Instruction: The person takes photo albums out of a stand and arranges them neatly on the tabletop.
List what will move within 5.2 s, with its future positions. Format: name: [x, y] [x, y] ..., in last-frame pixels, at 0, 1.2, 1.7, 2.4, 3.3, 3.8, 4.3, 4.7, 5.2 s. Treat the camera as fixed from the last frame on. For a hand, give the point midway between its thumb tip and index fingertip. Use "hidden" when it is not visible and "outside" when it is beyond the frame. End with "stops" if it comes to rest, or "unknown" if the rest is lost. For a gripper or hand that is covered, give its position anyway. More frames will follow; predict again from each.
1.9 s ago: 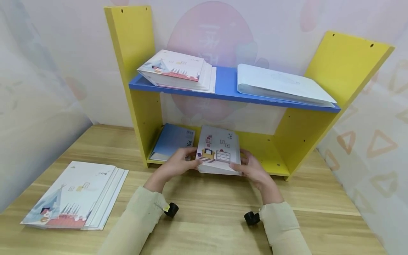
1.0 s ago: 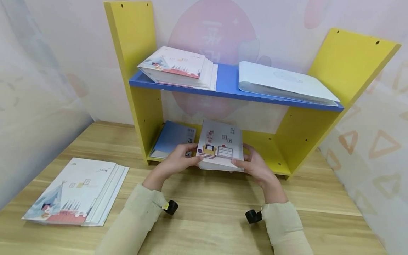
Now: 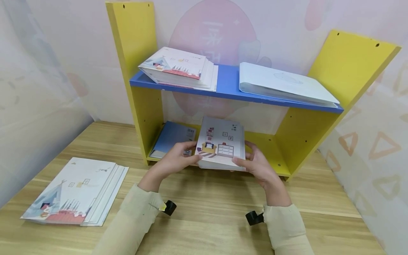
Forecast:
white photo album with armchair illustration: [220, 142] [214, 144] [210, 145] [202, 145] [188, 148] [179, 154] [170, 162] [166, 170] [159, 175]
left hand: [196, 149] [188, 152] [182, 154] [174, 155] [158, 158] [149, 164] [140, 174] [135, 182] [126, 188]
right hand: [233, 149] [228, 150] [224, 151] [217, 152] [204, 156] [196, 162] [187, 169] [182, 175] [176, 182]

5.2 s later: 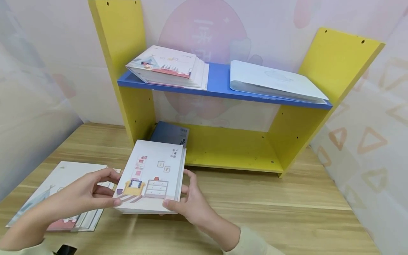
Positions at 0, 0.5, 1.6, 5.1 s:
white photo album with armchair illustration: [152, 176] [146, 184] [128, 193] [115, 200]
left hand: [118, 191] [111, 198] [95, 206] [85, 202]
right hand: [169, 183] [162, 191] [146, 199] [144, 219]

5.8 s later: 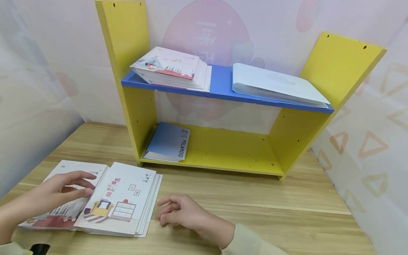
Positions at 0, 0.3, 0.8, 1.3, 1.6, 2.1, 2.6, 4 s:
left hand: [89, 185] [95, 174] [114, 160] [139, 147] [150, 145] [150, 142] [147, 145] [147, 154]
right hand: [153, 211] [160, 201] [175, 182] [186, 163] [187, 157] [185, 152] [180, 154] [183, 157]

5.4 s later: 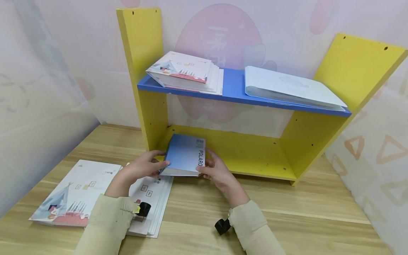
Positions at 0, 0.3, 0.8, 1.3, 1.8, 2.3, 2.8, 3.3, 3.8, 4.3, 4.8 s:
blue Polaroid photo album: [184, 155] [185, 155] [186, 154] [187, 151] [187, 147] [188, 145] [190, 144] [192, 144] [194, 147] [196, 154] [195, 162]
left hand: [162, 159] [163, 159] [164, 156] [164, 153] [164, 150] [164, 149] [165, 149] [167, 150] [168, 154] [170, 162] [169, 169]
right hand: [196, 157] [197, 158] [199, 157] [200, 154] [202, 150] [203, 148] [205, 147] [207, 147] [208, 151] [210, 156] [209, 164]

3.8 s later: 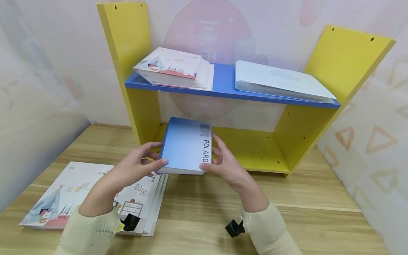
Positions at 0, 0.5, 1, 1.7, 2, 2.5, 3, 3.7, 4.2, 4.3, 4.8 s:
blue Polaroid photo album: [186, 145] [188, 152] [188, 160] [187, 173] [187, 178] [185, 184] [184, 190] [182, 194] [181, 198] stops
left hand: [160, 153] [162, 160] [162, 168] [162, 181] [162, 185] [161, 192] [160, 197] [158, 203] [157, 208] stops
right hand: [201, 148] [203, 153] [202, 161] [201, 175] [201, 178] [200, 185] [199, 190] [197, 193] [195, 197] stops

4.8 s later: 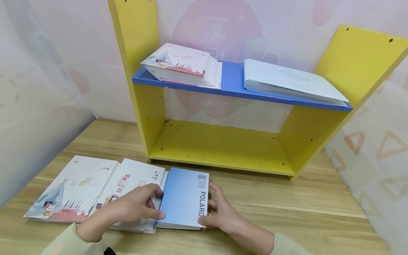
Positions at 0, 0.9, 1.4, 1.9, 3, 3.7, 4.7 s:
left hand: [159, 207] [160, 206] [161, 198] [158, 181] [145, 122] [138, 89] unknown
right hand: [198, 199] [202, 204] [207, 199] [218, 183] [228, 147] [222, 112] unknown

